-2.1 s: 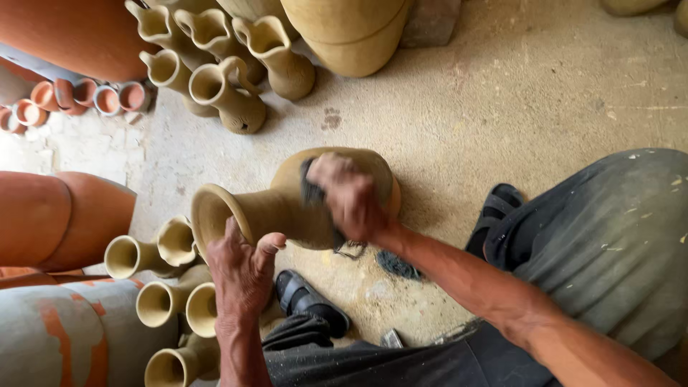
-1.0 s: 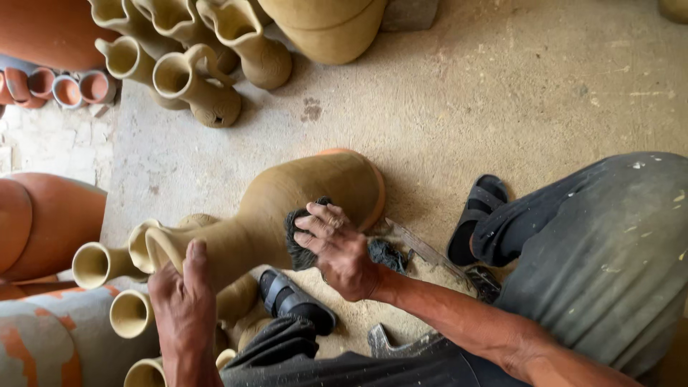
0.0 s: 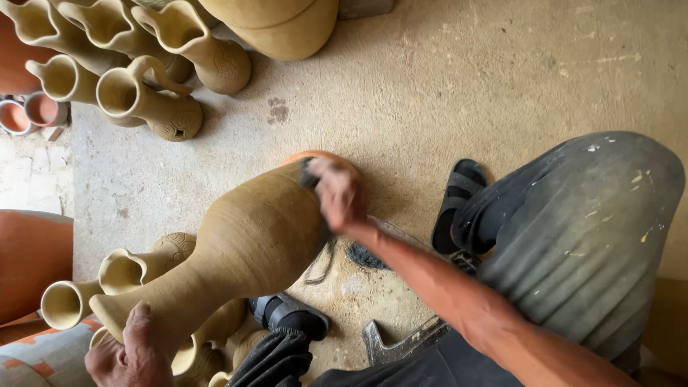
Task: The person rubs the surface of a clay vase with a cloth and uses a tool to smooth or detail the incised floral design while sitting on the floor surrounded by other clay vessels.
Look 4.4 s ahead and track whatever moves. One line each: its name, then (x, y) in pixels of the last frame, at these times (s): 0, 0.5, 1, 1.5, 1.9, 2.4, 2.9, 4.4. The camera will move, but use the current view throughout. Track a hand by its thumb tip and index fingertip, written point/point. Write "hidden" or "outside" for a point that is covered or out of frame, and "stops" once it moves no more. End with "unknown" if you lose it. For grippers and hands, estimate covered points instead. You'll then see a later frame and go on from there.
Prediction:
tall clay vase with incised floral design: (239, 245) (235, 244) (236, 246) (239, 237) (235, 223) (238, 226) (225, 223) (233, 230)
dark mesh rubbing cloth: (314, 183) (312, 166) (238, 230) (343, 176) (338, 180) (287, 182) (295, 167) (260, 220)
left hand: (140, 309)/(137, 297) (140, 310)/(142, 291) (155, 308)/(156, 294) (150, 305)/(152, 291) (160, 287)/(167, 285) (162, 285)/(172, 285) (166, 290)/(173, 282) (178, 274)/(186, 285)
right hand: (325, 167)/(306, 159) (324, 165)/(315, 153) (261, 220)/(265, 221) (328, 144)/(335, 159) (327, 153)/(337, 167) (302, 172)/(289, 162) (290, 134)/(277, 131) (262, 233)/(252, 209)

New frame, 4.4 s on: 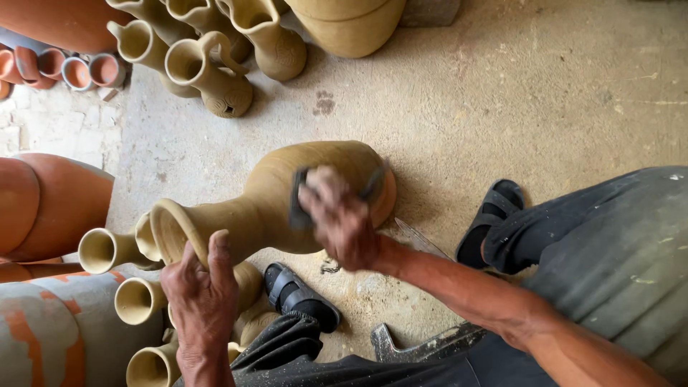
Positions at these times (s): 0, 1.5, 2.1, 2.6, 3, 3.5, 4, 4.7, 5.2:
tall clay vase with incised floral design: (274, 204) (288, 208) (276, 208) (271, 206) (269, 207) (273, 209) (278, 221) (273, 217) (280, 220)
dark mesh rubbing cloth: (303, 199) (210, 213) (263, 229) (293, 225) (306, 218) (305, 174) (322, 190) (304, 214) (320, 182)
left hand: (220, 235)/(222, 248) (265, 286)/(230, 253) (251, 266)/(230, 244) (246, 232)/(234, 227) (236, 221)/(231, 227) (246, 221)/(234, 234) (224, 223)/(228, 235) (221, 249)/(223, 245) (203, 259)/(200, 251)
right hand: (302, 211)/(298, 187) (202, 197)/(200, 183) (269, 248)/(259, 224) (303, 229)/(295, 213) (324, 225)/(310, 209) (314, 167)/(305, 160) (329, 186)/(319, 178) (327, 232)/(311, 216) (336, 184)/(324, 176)

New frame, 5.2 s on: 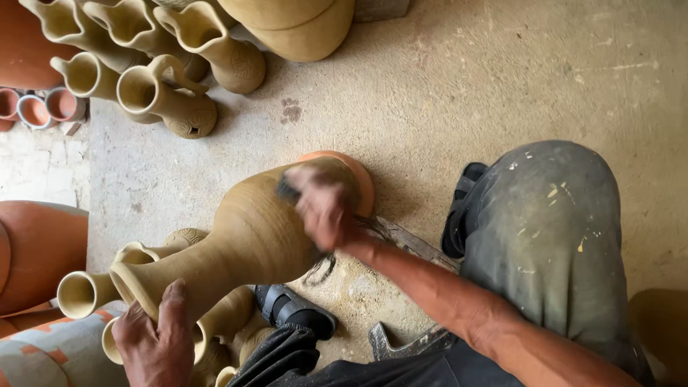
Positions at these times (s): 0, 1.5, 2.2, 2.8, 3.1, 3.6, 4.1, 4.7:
tall clay vase with incised floral design: (253, 236) (244, 230) (245, 247) (245, 243) (237, 243) (243, 251) (243, 234) (245, 236)
dark mesh rubbing cloth: (290, 191) (264, 218) (324, 188) (345, 193) (316, 176) (244, 208) (207, 241) (185, 273)
left hand: (174, 288)/(174, 279) (173, 292)/(164, 275) (159, 283)/(157, 268) (152, 290)/(148, 271) (151, 288)/(152, 277) (168, 282)/(174, 285) (180, 272)/(181, 291) (172, 292)/(181, 304)
right hand: (307, 192)/(294, 185) (280, 226)/(273, 215) (332, 150)/(326, 149) (357, 197)/(349, 185) (324, 161)/(315, 156) (245, 207)/(245, 202) (225, 258)/(216, 232) (217, 298)/(188, 277)

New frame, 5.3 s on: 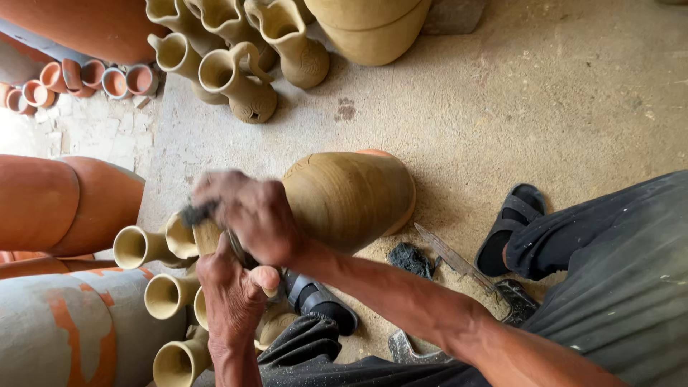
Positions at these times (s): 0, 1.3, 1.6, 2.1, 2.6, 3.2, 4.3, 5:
tall clay vase with incised floral design: (314, 204) (295, 209) (295, 210) (306, 201) (301, 191) (295, 198) (294, 214) (296, 204)
dark mesh rubbing cloth: (204, 213) (293, 229) (369, 184) (403, 193) (393, 184) (319, 165) (387, 170) (294, 157)
left hand: (280, 269)/(247, 236) (259, 249)/(244, 236) (263, 235)/(243, 235) (242, 220)/(241, 241) (239, 221)/(236, 220) (221, 230)/(217, 219) (217, 237)/(212, 226) (217, 241)/(222, 250)
right hand: (210, 201)/(195, 201) (312, 247)/(305, 219) (364, 156)/(374, 156) (391, 151)/(397, 164) (390, 160)/(393, 166) (344, 155)/(340, 156) (397, 172)/(395, 186) (309, 208)/(300, 198)

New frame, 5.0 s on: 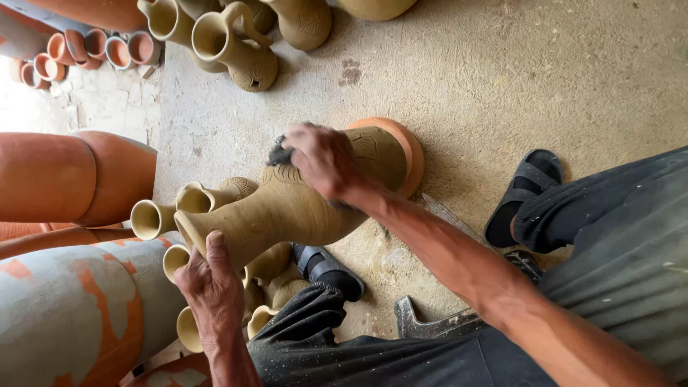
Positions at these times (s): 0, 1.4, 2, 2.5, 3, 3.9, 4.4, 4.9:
tall clay vase with incised floral design: (292, 202) (285, 215) (292, 215) (295, 219) (279, 220) (298, 213) (275, 207) (263, 211)
dark mesh rubbing cloth: (284, 156) (331, 178) (339, 179) (405, 183) (395, 225) (406, 170) (388, 176) (362, 144)
left hand: (212, 245)/(222, 252) (233, 253)/(241, 253) (223, 240)/(227, 243) (216, 239)/(214, 242) (219, 251)/(210, 255) (235, 247)/(243, 255) (208, 251)/(215, 266) (183, 227)/(189, 227)
right hand: (303, 208)/(293, 197) (311, 149)/(309, 150) (361, 186)/(348, 182) (407, 159)/(409, 170) (385, 187)/(393, 200) (397, 148)/(407, 166) (384, 152)/(395, 171) (358, 135)/(356, 138)

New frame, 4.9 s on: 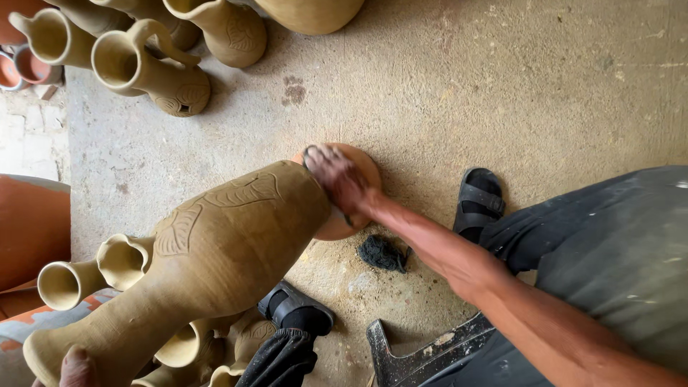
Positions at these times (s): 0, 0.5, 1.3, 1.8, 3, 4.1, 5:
tall clay vase with incised floral design: (204, 263) (199, 259) (262, 257) (293, 268) (300, 237) (284, 220) (286, 205)
dark mesh rubbing cloth: (315, 159) (342, 161) (438, 218) (505, 182) outside (218, 357) (227, 381)
left hand: (93, 309)/(104, 301) (81, 315)/(91, 299) (228, 243)/(212, 254) (298, 254)/(266, 263) (307, 251)/(297, 245) (279, 227)/(256, 211) (301, 220)/(273, 201)
right hand: (310, 150)/(308, 153) (354, 202)/(350, 208) (442, 188)/(435, 208) (523, 147)/(500, 153) outside/(291, 358) outside/(251, 332) (277, 386)/(231, 373)

